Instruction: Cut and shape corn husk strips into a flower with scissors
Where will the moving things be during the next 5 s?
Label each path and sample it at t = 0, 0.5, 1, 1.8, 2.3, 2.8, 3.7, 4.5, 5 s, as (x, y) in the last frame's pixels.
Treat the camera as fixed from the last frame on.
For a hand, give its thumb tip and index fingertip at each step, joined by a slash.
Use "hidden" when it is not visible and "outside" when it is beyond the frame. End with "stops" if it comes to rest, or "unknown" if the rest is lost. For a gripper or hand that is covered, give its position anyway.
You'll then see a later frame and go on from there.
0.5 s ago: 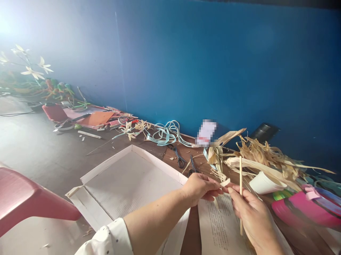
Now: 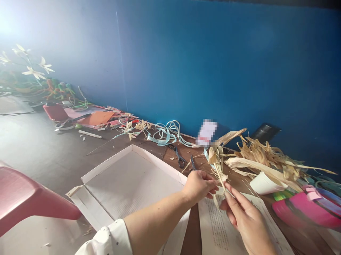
wooden stick: (226, 191) (220, 184) (245, 196) (230, 193) (245, 186) (221, 182) (240, 185) (216, 179) (241, 192)
small corn husk strip: (220, 190) (219, 190) (219, 182) (219, 186) (220, 182) (219, 189) (213, 177) (214, 187) (228, 183)
left hand: (221, 181)/(216, 185) (219, 184)/(218, 188) (217, 182)/(216, 187) (218, 183)/(216, 186) (216, 184)/(214, 186) (216, 183)/(213, 185) (207, 181)/(208, 186) (202, 179)/(202, 182) (222, 185)/(221, 186)
right hand: (226, 193)/(223, 183) (224, 195)/(222, 183) (239, 189)/(240, 178) (229, 190)/(227, 180) (240, 186)/(241, 176) (226, 189)/(224, 180) (239, 188)/(237, 182) (226, 194)/(222, 196) (226, 184)/(226, 184)

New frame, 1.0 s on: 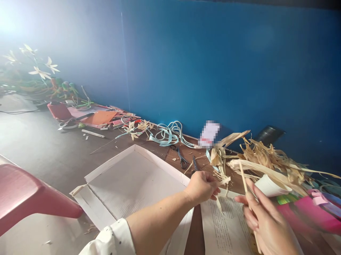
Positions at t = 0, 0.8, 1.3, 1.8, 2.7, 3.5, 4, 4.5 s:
wooden stick: (248, 198) (233, 196) (248, 189) (224, 184) (243, 187) (218, 181) (245, 194) (244, 197)
small corn husk strip: (222, 184) (222, 188) (223, 184) (221, 191) (216, 179) (217, 189) (231, 185) (226, 179)
left hand: (220, 184)/(219, 189) (221, 184)/(219, 188) (219, 185)/(217, 188) (219, 185)/(216, 187) (209, 183)/(211, 188) (205, 180)/(205, 183) (225, 187)/(224, 188) (225, 183)/(221, 186)
right hand: (243, 191)/(243, 180) (233, 192)/(229, 182) (244, 189)/(245, 178) (229, 191)/(227, 181) (242, 190)/(240, 184) (228, 196)/(225, 198) (230, 186)/(229, 186) (238, 185)/(231, 180)

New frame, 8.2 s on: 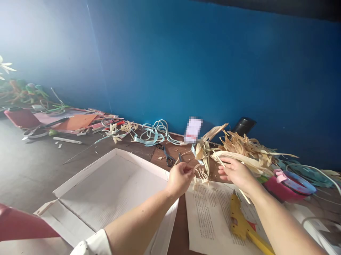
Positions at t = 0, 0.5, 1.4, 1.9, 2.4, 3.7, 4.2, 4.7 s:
wooden stick: (232, 178) (191, 185) stops
black-handled scissors: (181, 158) (181, 158) (187, 159) (206, 168) (208, 162) (205, 164) (206, 164) (205, 173)
small corn husk strip: (196, 167) (183, 149) (180, 147) (186, 153) (198, 164) (199, 168) stops
left hand: (194, 171)/(194, 172) (182, 154)/(182, 157) (179, 151)/(179, 154) (186, 156)/(184, 159) (197, 166)/(193, 169) (200, 168)/(197, 171) (199, 170)/(196, 171) (198, 169)/(194, 171)
right hand: (219, 168)/(219, 160) (212, 164)/(209, 160) (186, 160)/(187, 161) (205, 170)/(206, 161) (201, 164)/(209, 156) (198, 165)/(206, 158) (199, 166)/(206, 158) (199, 174)/(203, 167)

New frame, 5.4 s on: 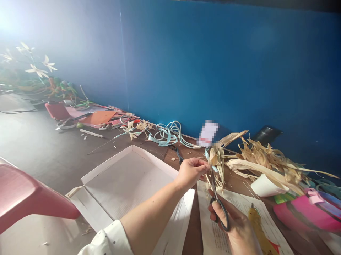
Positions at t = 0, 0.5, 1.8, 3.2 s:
black-handled scissors: (216, 200) (228, 193) (224, 186) (233, 184)
small corn husk strip: (209, 166) (213, 172) (216, 178) (220, 179)
left hand: (213, 165)/(209, 168) (214, 170)/(210, 171) (218, 175)/(214, 177) (217, 177)/(222, 174)
right hand: (215, 201)/(210, 192) (219, 193)/(223, 184) (216, 183)/(221, 178) (221, 179)/(226, 175)

